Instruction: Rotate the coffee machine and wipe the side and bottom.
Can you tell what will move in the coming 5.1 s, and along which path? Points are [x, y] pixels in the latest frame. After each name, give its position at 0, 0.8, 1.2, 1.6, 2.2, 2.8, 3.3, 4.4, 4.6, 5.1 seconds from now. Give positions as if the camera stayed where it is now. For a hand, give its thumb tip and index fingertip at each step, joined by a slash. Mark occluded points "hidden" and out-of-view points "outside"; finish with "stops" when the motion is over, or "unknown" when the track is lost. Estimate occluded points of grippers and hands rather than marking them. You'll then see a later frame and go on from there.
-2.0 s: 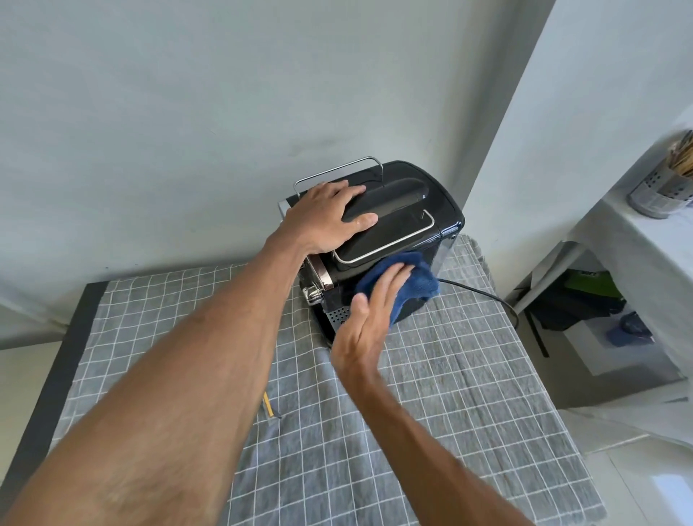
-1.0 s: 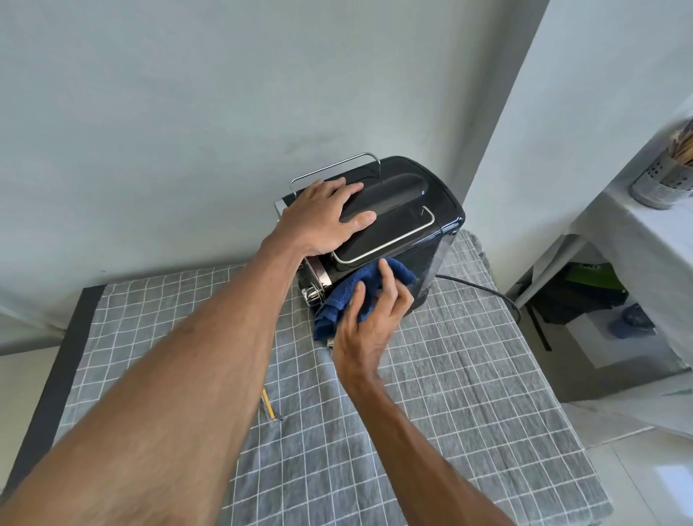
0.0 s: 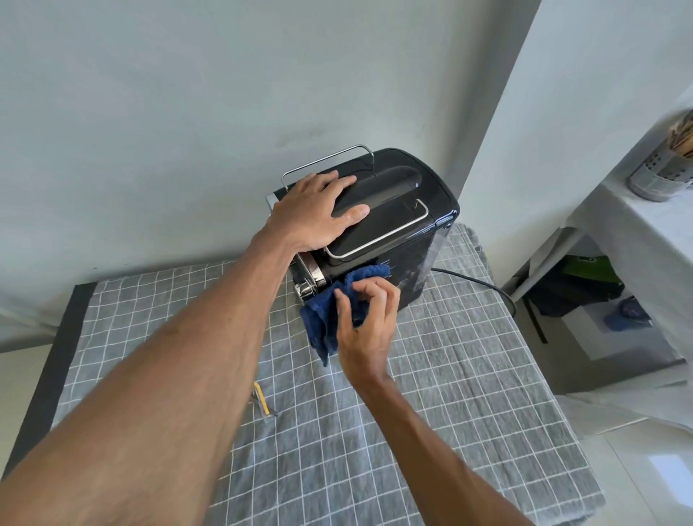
blue towel: [338, 304] [342, 302] [404, 279] [412, 272] [398, 280] [409, 288] [394, 303] [348, 335] [354, 335] [363, 326]
right hand: [344, 290]/[356, 286] [338, 306]/[340, 296] [392, 265]/[402, 255] [414, 256]/[418, 257] [409, 267]/[419, 259] [419, 275]/[418, 266] [406, 301]/[404, 291] [334, 340]/[335, 326] [350, 332]/[353, 320] [376, 316]/[380, 312]

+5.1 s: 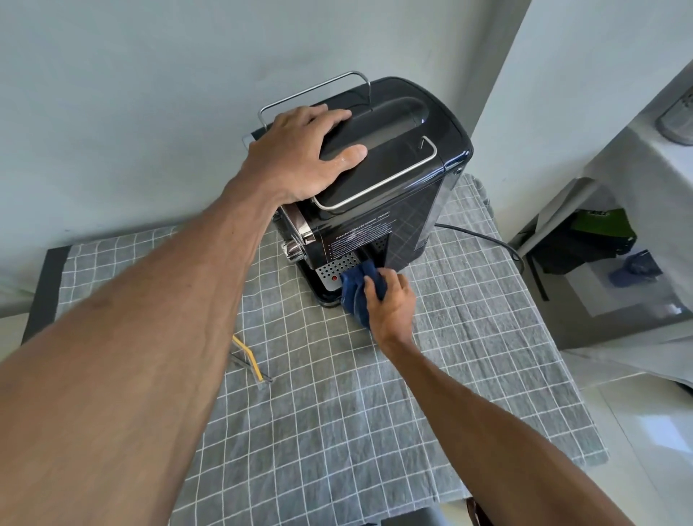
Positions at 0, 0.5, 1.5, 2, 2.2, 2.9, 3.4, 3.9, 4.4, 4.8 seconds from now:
blue towel: [360, 289] [361, 288] [363, 295] [381, 286] [390, 251] [370, 218] [375, 144] [368, 145] [367, 160] [379, 144]
left hand: [363, 145]/[347, 109] [363, 146]/[345, 110] [364, 144]/[346, 110] [362, 145]/[345, 110] [362, 144]/[344, 108] [359, 142]/[345, 112] [317, 120]/[324, 98] [313, 125]/[320, 103] stops
right hand: [373, 278]/[378, 273] [376, 280]/[379, 277] [371, 292]/[366, 280] [401, 274]/[405, 263] [395, 247]/[404, 230] [365, 224]/[368, 198] [376, 112]/[361, 95] [365, 132]/[348, 119] [364, 138]/[346, 129] [361, 120]/[343, 102]

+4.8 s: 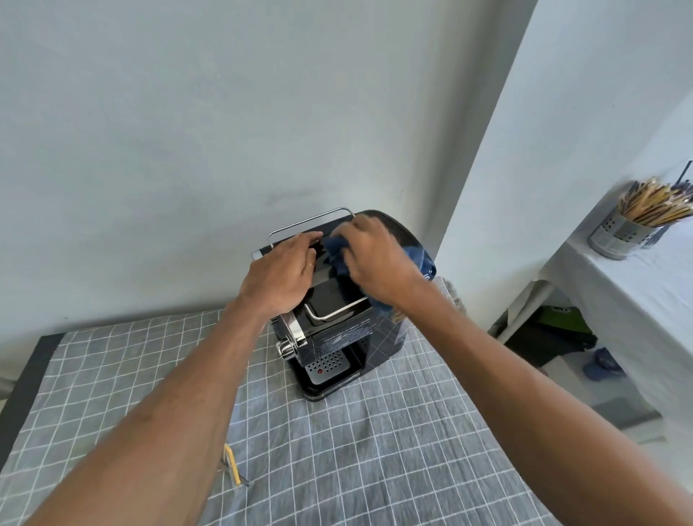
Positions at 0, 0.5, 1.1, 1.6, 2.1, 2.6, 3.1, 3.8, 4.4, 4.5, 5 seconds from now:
blue towel: [363, 266] [371, 262] [389, 316] [367, 323] [320, 346] [328, 341] [365, 334] [371, 354] [387, 347] [392, 346] [362, 351]
left hand: [312, 248]/[317, 233] [333, 256]/[326, 234] [341, 263]/[339, 237] stops
right hand: [350, 249]/[336, 235] [368, 237]/[354, 233] [405, 301]/[413, 287] [359, 310]/[368, 299] [327, 334]/[335, 320] [319, 342]/[322, 318] [349, 334]/[364, 318] [385, 339]/[380, 339] [395, 342]/[391, 331] [390, 344]/[399, 328] [337, 358]/[356, 328]

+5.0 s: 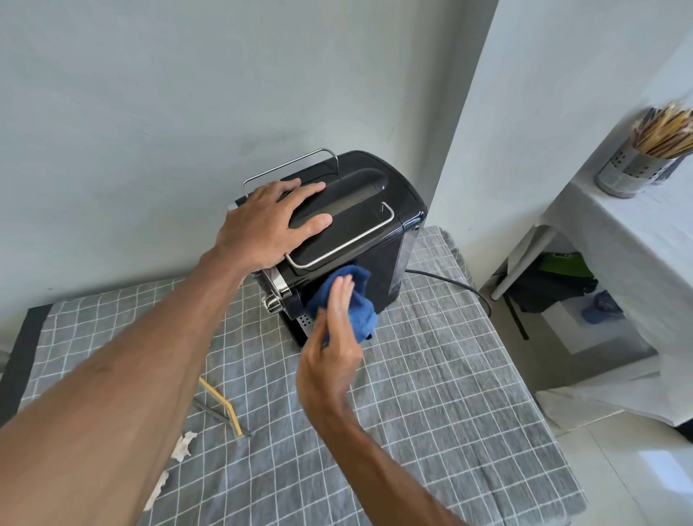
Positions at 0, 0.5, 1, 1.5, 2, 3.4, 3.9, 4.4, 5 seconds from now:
blue towel: [346, 302] [358, 291] [374, 284] [334, 298] [367, 296] [365, 406] stops
left hand: [326, 213]/[319, 182] [325, 214]/[319, 183] [326, 212]/[319, 181] [326, 212]/[319, 181] [327, 212]/[319, 180] [330, 211]/[312, 179] [318, 185]/[294, 154] [328, 180]/[300, 159] [326, 181]/[283, 186]
right hand: [325, 312]/[342, 280] [326, 291]/[346, 259] [387, 275]/[401, 256] [326, 315]/[329, 285] [373, 297]/[383, 267] [367, 246]/[365, 238] [358, 226]/[360, 226] [362, 223]/[358, 226] [396, 203]/[385, 211]

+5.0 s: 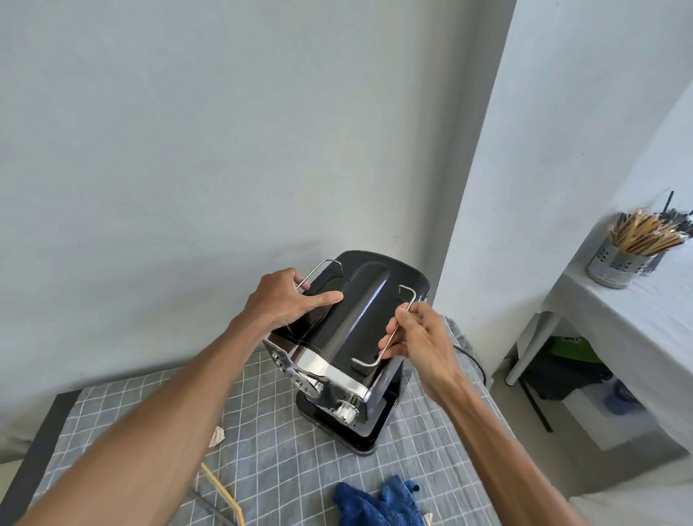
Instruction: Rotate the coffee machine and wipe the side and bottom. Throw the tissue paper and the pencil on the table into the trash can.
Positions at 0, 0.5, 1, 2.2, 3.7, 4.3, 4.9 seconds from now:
black coffee machine: [350, 343] [359, 340] [367, 357] [375, 348] [351, 351] stops
yellow pencil and grey stick: [222, 495] [222, 495] [222, 495] [222, 495] outside outside outside
left hand: [344, 293]/[307, 292] [335, 303]/[307, 310] [330, 321]/[314, 321] [326, 314]/[315, 329] outside outside outside
right hand: [402, 311]/[393, 317] [405, 281]/[400, 296] [415, 293]/[410, 308] [442, 305]/[439, 331] [218, 492]/[216, 479] [197, 514]/[204, 513] outside

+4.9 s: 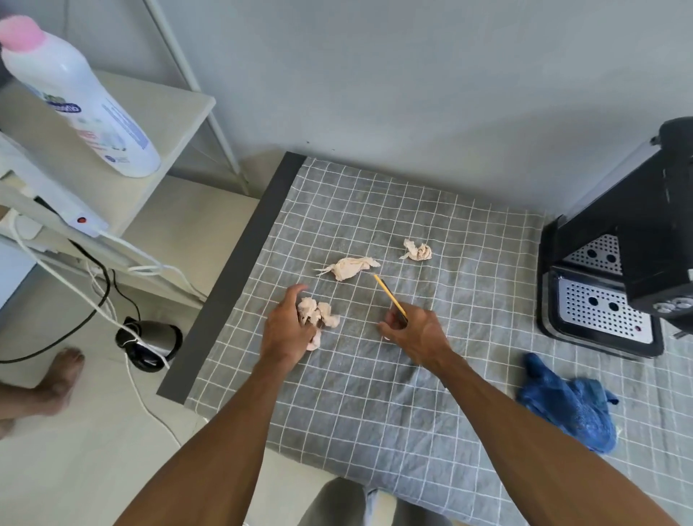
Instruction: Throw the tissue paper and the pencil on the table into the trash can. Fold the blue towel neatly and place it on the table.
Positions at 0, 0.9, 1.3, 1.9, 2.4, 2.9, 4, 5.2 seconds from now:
yellow pencil and grey stick: [393, 300] [418, 214] [530, 279] hidden outside outside hidden hidden
long crumpled tissue: [350, 267] [359, 273] [400, 280] [668, 463] outside outside hidden hidden
crumpled tissue wad: [417, 251] [397, 267] [444, 289] outside outside outside hidden hidden
crumpled tissue wad: [310, 311] [339, 271] [373, 277] [617, 423] outside outside hidden hidden
crumpled tissue wad: [323, 318] [346, 273] [383, 280] [647, 445] outside outside hidden hidden
left hand: [315, 327]/[308, 287] [348, 279]/[355, 258] [386, 287]/[394, 269] [633, 453]/[669, 445] outside outside outside [569, 369]/[534, 357]
right hand: [379, 325]/[390, 325] [389, 274]/[393, 263] [435, 295]/[444, 284] outside outside outside outside [593, 403]/[591, 391]

